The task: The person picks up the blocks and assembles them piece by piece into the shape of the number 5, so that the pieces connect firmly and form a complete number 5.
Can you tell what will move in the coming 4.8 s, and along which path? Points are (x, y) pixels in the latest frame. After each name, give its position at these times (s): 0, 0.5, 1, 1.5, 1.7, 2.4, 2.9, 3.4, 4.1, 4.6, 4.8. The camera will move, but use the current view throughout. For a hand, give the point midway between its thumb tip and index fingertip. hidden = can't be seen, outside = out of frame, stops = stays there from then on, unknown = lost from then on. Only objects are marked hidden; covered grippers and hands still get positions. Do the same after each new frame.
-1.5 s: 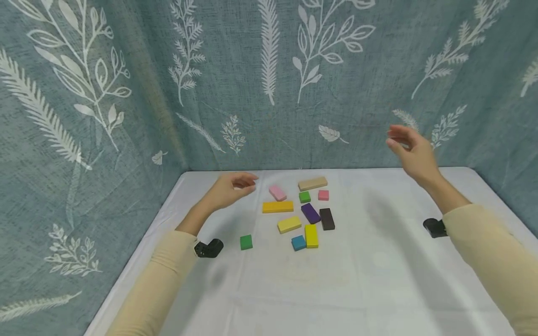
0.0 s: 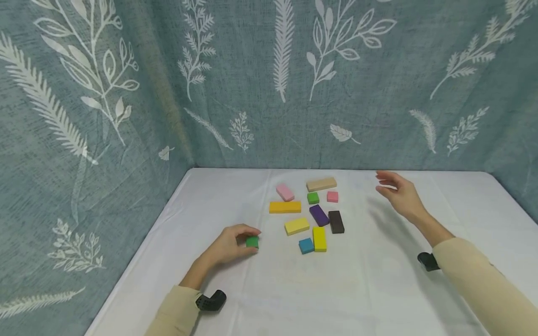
long natural wood block: (321, 185) (321, 185) (321, 185) (321, 185) (321, 185) (319, 186) (320, 187) (333, 178) (357, 189) (363, 197) (363, 197)
right hand: (362, 179) (347, 176) (332, 176) (321, 177) (315, 179) (308, 185) (310, 185) (323, 179) (346, 189) (351, 199) (352, 199)

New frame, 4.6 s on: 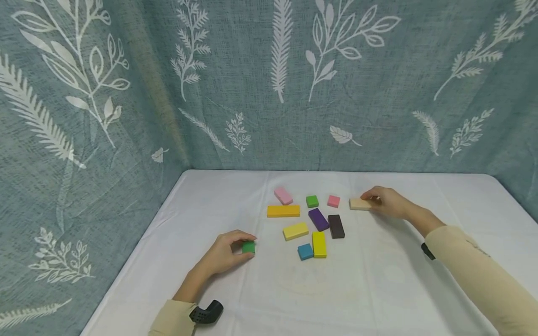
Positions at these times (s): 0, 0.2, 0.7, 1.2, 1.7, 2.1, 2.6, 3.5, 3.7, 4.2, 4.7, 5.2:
small pink square block: (334, 201) (334, 201) (334, 201) (334, 201) (334, 201) (334, 201) (333, 202) (332, 201) (335, 197) (351, 190) (369, 187) (389, 193)
right hand: (352, 202) (352, 202) (355, 202) (352, 195) (334, 191) (323, 192) (316, 195) (316, 197) (318, 194) (334, 188) (349, 186) (368, 191)

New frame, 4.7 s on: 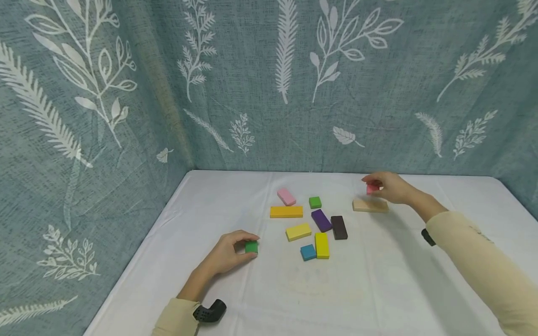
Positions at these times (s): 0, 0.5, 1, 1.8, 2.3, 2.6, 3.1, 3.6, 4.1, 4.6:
small pink square block: (372, 189) (393, 194) (396, 202) (393, 206) stops
right hand: (353, 187) (371, 192) (373, 199) (370, 201) (371, 200) (371, 198) (368, 195) (365, 200) (352, 211) (337, 218)

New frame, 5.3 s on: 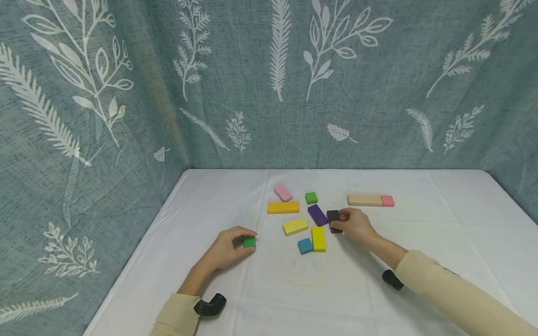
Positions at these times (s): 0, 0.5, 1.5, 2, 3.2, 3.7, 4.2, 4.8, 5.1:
dark brown rectangular block: (335, 221) (332, 221) (328, 222) (329, 222) (333, 223) (347, 220) (356, 217) stops
right hand: (324, 217) (321, 217) (313, 216) (313, 214) (316, 220) (333, 214) (342, 212) (344, 209) (345, 209)

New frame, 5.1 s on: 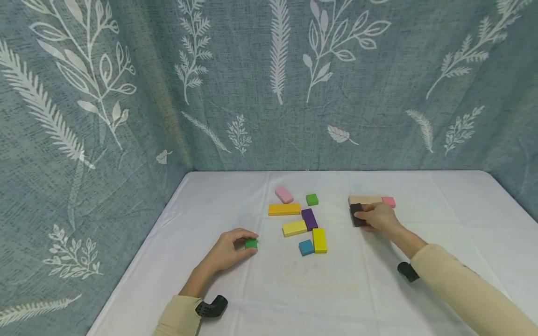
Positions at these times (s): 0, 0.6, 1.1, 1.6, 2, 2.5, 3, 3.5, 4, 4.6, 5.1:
right hand: (346, 211) (346, 211) (346, 211) (348, 207) (338, 203) (324, 206) (312, 208) (302, 206) (294, 205) (291, 215) (288, 217)

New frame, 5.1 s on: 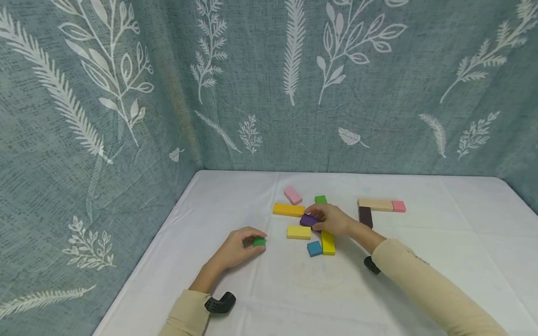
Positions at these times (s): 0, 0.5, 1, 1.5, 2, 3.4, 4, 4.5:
purple rectangular block: (312, 222) (310, 224) (312, 218) (320, 212) (335, 214) (367, 235) stops
right hand: (297, 218) (294, 221) (299, 217) (307, 208) (320, 209) (352, 230) (356, 235) (357, 233)

